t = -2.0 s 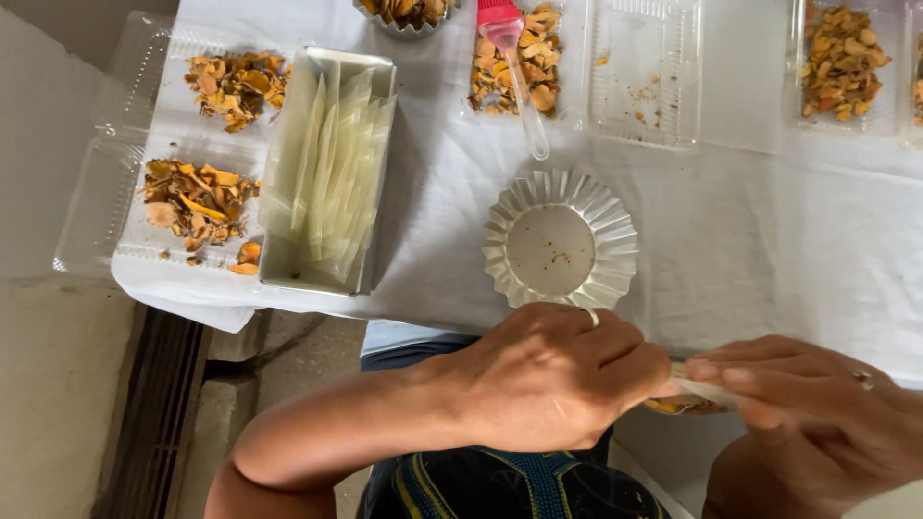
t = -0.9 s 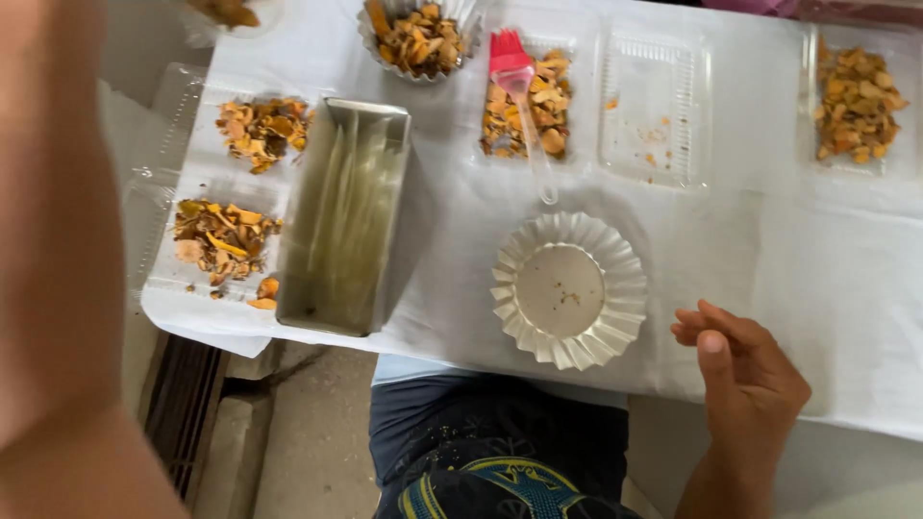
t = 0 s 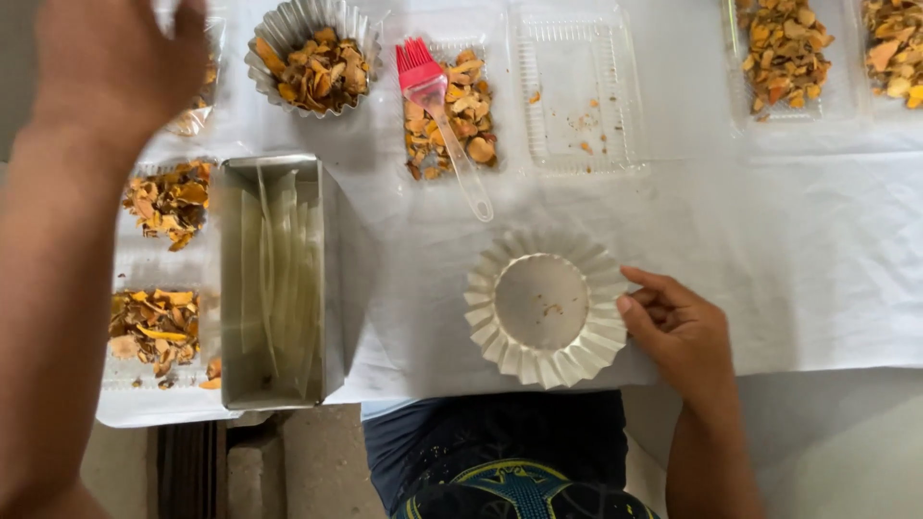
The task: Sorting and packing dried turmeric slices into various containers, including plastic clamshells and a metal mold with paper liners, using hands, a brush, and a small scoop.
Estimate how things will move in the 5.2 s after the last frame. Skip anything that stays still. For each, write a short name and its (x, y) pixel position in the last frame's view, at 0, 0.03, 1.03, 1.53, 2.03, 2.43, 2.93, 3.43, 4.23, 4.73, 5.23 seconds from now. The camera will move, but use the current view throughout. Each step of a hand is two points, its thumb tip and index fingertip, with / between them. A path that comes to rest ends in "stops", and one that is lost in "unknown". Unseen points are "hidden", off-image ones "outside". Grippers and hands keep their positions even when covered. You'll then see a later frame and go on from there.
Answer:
red silicone brush with clear handle: (440, 118) (440, 118) (440, 118) (440, 118) (440, 118) (439, 280) (394, 351) (419, 399) (358, 385) (384, 381) (435, 368)
empty fluted metal mold: (547, 307) (555, 306) (801, 249) (730, 267) (710, 283) stops
open clear clamshell with turmeric slices: (515, 95) (515, 95) (517, 180) (519, 278) (466, 309) stops
right hand: (625, 304)/(625, 272) (635, 304)/(636, 273) (866, 284)/(876, 265) (805, 284)/(813, 258) (782, 262)/(799, 241) (469, 245)/(453, 237) (467, 235)/(449, 225) (475, 243)/(483, 184) (470, 270)/(466, 266) (470, 248)/(459, 238) (478, 250)/(464, 224)

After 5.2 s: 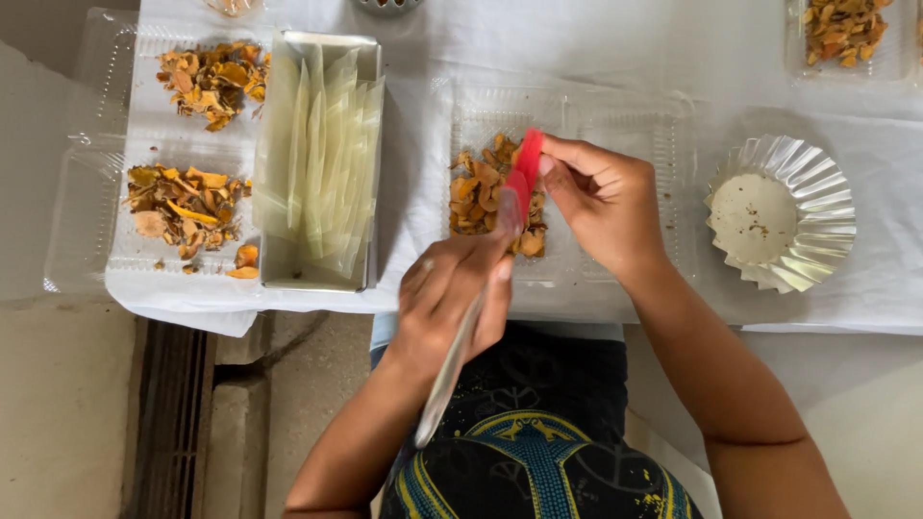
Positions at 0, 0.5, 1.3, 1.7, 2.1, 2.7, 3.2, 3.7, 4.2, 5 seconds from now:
red silicone brush with clear handle: (487, 277) (427, 276) (468, 310) (455, 294) (478, 297) (415, 287) (425, 305) (439, 301) (506, 301) (425, 298)
dried turmeric slice: hidden hidden (530, 178) (551, 169) (553, 167) hidden hidden hidden hidden hidden
dried turmeric slice: hidden hidden hidden hidden hidden hidden (511, 213) (542, 199) hidden hidden
left hand: (507, 253)/(511, 233) (442, 249)/(448, 227) (486, 280)/(493, 267) (481, 270)/(487, 252) (510, 261)/(516, 248) (429, 265)/(430, 246) (442, 285)/(456, 270) (460, 278)/(471, 259) (515, 273)/(516, 273) (447, 266)/(443, 254)
right hand: (546, 159)/(536, 130) (579, 217)/(574, 208) (548, 193)/(544, 184) (573, 171)/(569, 160) (570, 170)/(592, 147) (594, 202)/(594, 190) (524, 222)/(527, 234) (563, 213)/(561, 197) (568, 214)/(573, 208) (525, 233)/(527, 227)

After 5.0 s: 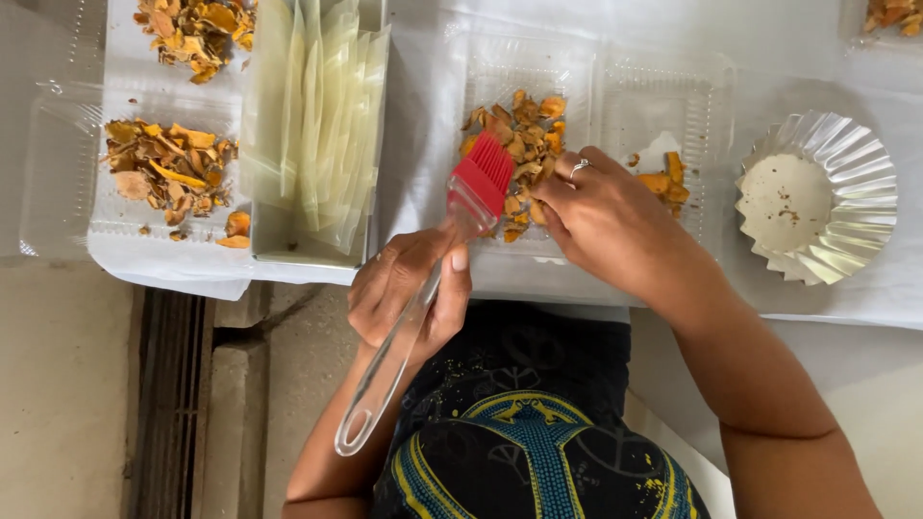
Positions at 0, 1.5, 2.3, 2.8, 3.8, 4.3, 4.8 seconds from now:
red silicone brush with clear handle: (434, 277) (444, 266) (496, 284) (450, 267) (482, 280) (432, 252) (413, 265)
dried turmeric slice: hidden hidden hidden hidden (573, 140) (659, 161) hidden
left hand: (462, 246)/(457, 231) (458, 244)/(463, 230) (522, 262)/(528, 242) (471, 243)/(473, 227) (510, 255)/(514, 246) (445, 242)/(436, 212) (425, 253)/(422, 228)
right hand: (542, 208)/(545, 202) (568, 220)/(571, 208) (594, 150)/(584, 144) (661, 157)/(670, 138) (587, 131)/(582, 140) (662, 166)/(658, 142) (504, 155)/(515, 133)

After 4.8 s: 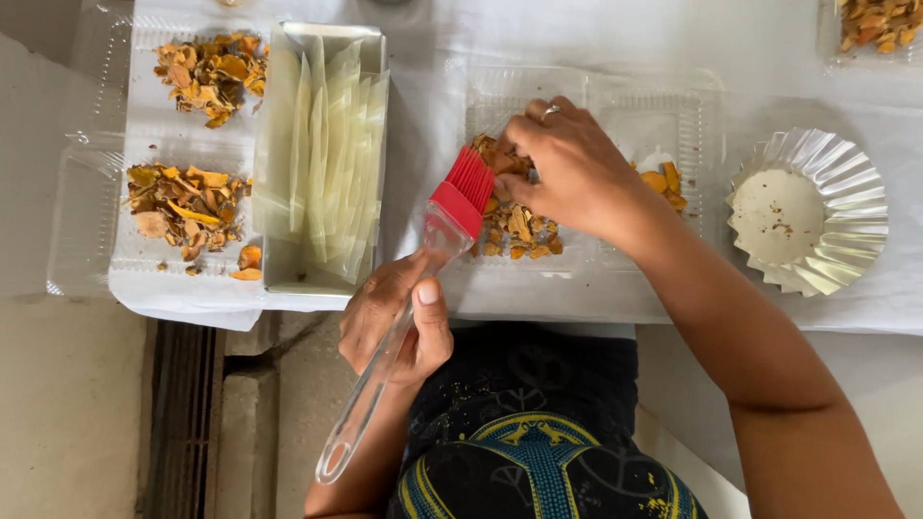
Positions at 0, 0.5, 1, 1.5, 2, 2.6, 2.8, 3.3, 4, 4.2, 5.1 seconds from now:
red silicone brush with clear handle: (415, 293) (500, 292) (458, 290) (444, 296) (489, 295) (459, 282) (460, 287) (469, 296) (458, 297) (477, 294) (493, 299)
dried turmeric slice: hidden (572, 155) (675, 167) hidden hidden hidden hidden hidden hidden hidden hidden
dried turmeric slice: hidden hidden hidden hidden (553, 193) (647, 201) hidden hidden hidden hidden hidden
left hand: (427, 281)/(423, 257) (521, 267)/(527, 243) (474, 268)/(480, 254) (457, 269)/(460, 250) (520, 279)/(519, 270) (477, 263)/(472, 249) (473, 269)/(471, 250) (487, 269)/(495, 252) (474, 274)/(478, 257) (492, 287)/(495, 267) (515, 265)/(518, 260)
right hand: (500, 183)/(510, 162) (597, 164)/(587, 151) (690, 176)/(681, 172) (538, 219)/(546, 210) (566, 193)/(561, 193) (659, 195)/(689, 199) (556, 196)/(579, 196) (556, 191)/(556, 191) (553, 199)/(546, 197) (568, 192)/(561, 180) (574, 203)/(569, 205)

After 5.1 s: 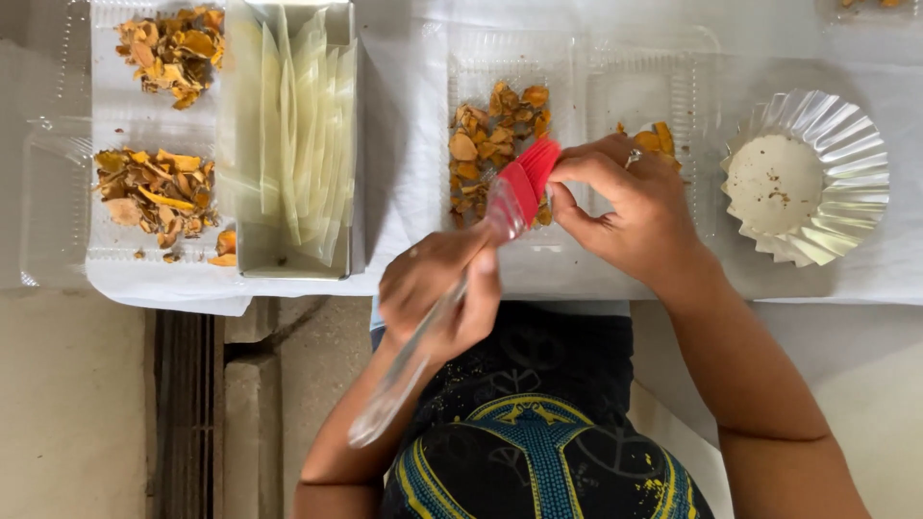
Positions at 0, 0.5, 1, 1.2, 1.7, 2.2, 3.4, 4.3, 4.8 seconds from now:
red silicone brush with clear handle: (464, 277) (409, 257) (417, 267) (467, 268) (495, 266) (387, 261) (449, 267) (412, 257) (421, 266)
left hand: (486, 240)/(490, 235) (423, 238)/(427, 220) (435, 243)/(438, 227) (489, 254)/(490, 240) (506, 240)/(500, 230) (396, 255)/(392, 232) (473, 247)/(476, 237) (428, 234)/(425, 216) (439, 242)/(440, 228)
right hand: (553, 175)/(547, 177) (627, 184)/(632, 164) (521, 178)/(528, 175) (543, 148)/(546, 156) (576, 156)/(578, 152) (547, 151)/(552, 133) (572, 165)/(573, 151) (521, 208)/(515, 180) (521, 207)/(528, 200)

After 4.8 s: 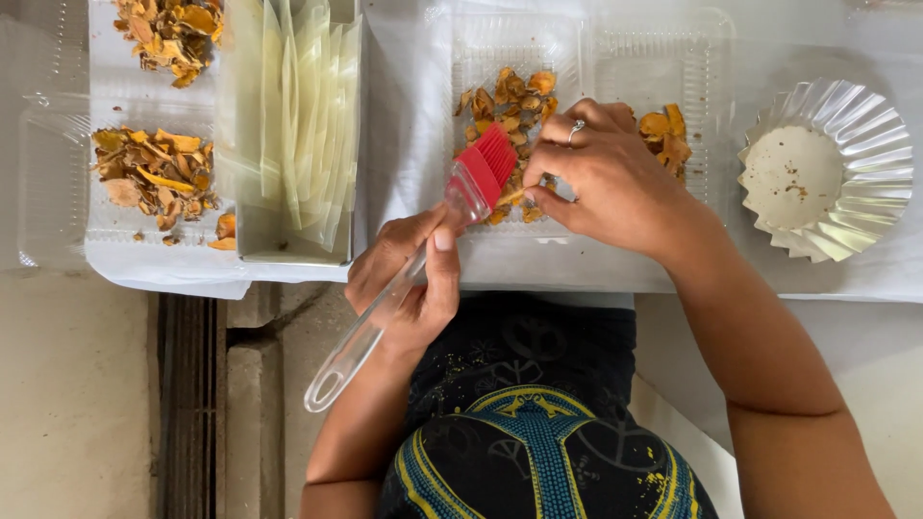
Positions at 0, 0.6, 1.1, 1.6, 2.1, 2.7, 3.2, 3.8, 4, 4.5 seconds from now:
red silicone brush with clear handle: (424, 252) (507, 270) (419, 253) (420, 258) (486, 270) (431, 246) (435, 253) (467, 253) (446, 249) (425, 254)
dried turmeric slice: hidden hidden hidden hidden hidden hidden hidden (587, 153) (661, 171) hidden
left hand: (444, 228)/(445, 214) (518, 226)/(504, 254) (430, 236)/(430, 215) (433, 236)/(432, 218) (507, 246)/(513, 226) (441, 228)/(439, 206) (451, 235)/(461, 215) (486, 238)/(490, 223) (459, 228)/(462, 205) (441, 234)/(447, 215)
right hand: (529, 195)/(536, 187) (569, 172)/(574, 164) (636, 148)/(637, 129) (524, 129)/(521, 127) (553, 135)/(547, 126) (607, 150)/(603, 128) (524, 154)/(522, 150) (603, 159)/(602, 145) (672, 159)/(678, 155) (553, 90)/(549, 84)

